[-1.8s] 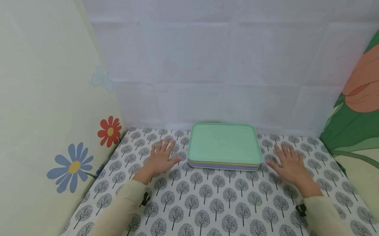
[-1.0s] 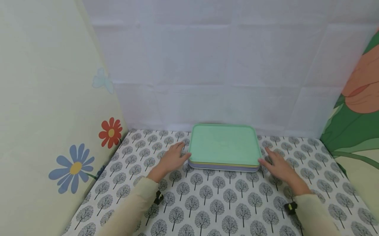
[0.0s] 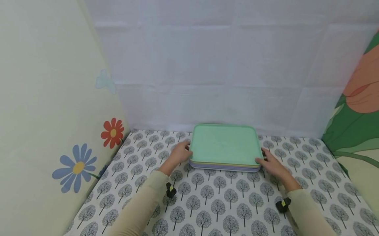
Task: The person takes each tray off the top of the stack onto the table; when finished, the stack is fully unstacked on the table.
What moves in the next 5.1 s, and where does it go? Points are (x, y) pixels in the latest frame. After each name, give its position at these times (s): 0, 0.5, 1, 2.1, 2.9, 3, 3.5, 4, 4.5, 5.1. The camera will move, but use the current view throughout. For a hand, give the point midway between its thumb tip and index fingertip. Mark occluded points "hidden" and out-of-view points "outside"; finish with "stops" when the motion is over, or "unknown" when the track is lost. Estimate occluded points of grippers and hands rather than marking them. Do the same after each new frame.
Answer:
mint green tray: (226, 144) (223, 142) (213, 142) (188, 140) (169, 139) (168, 139) (158, 141) (154, 145) stops
left hand: (179, 146) (178, 143) (168, 142) (142, 142) (123, 143) (121, 143) (111, 145) (108, 147) (109, 147) (132, 148)

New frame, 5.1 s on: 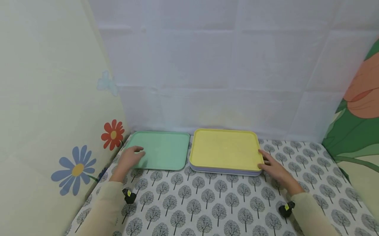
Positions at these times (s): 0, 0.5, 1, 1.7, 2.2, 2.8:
yellow tray: (226, 149) (226, 149) (226, 149) (226, 149) (230, 147) (239, 150)
left hand: (133, 150) (162, 148) (175, 149) (181, 150) stops
right hand: (245, 155) (245, 155) (246, 154) (248, 154) (251, 149) (260, 153)

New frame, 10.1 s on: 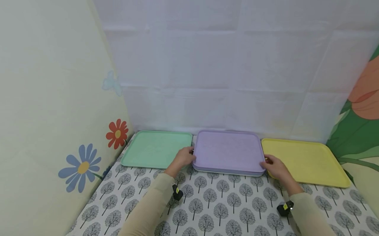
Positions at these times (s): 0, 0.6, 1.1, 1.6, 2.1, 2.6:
lavender tray: (229, 151) (228, 150) (228, 150) (222, 150) (210, 155) (193, 162)
left hand: (182, 151) (182, 148) (183, 148) (176, 149) (163, 153) (146, 159)

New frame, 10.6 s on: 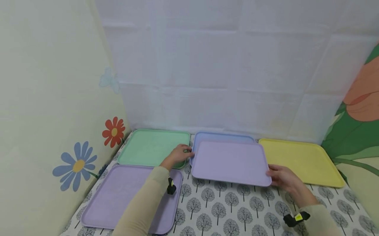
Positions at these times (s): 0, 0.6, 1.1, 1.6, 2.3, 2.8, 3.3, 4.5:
lavender tray: (230, 162) (230, 173) (231, 184) (232, 195) (230, 203) (230, 203) (227, 203) (226, 203)
right hand: (252, 167) (255, 178) (258, 188) (261, 200) (258, 208) (258, 209) (256, 211) (251, 160)

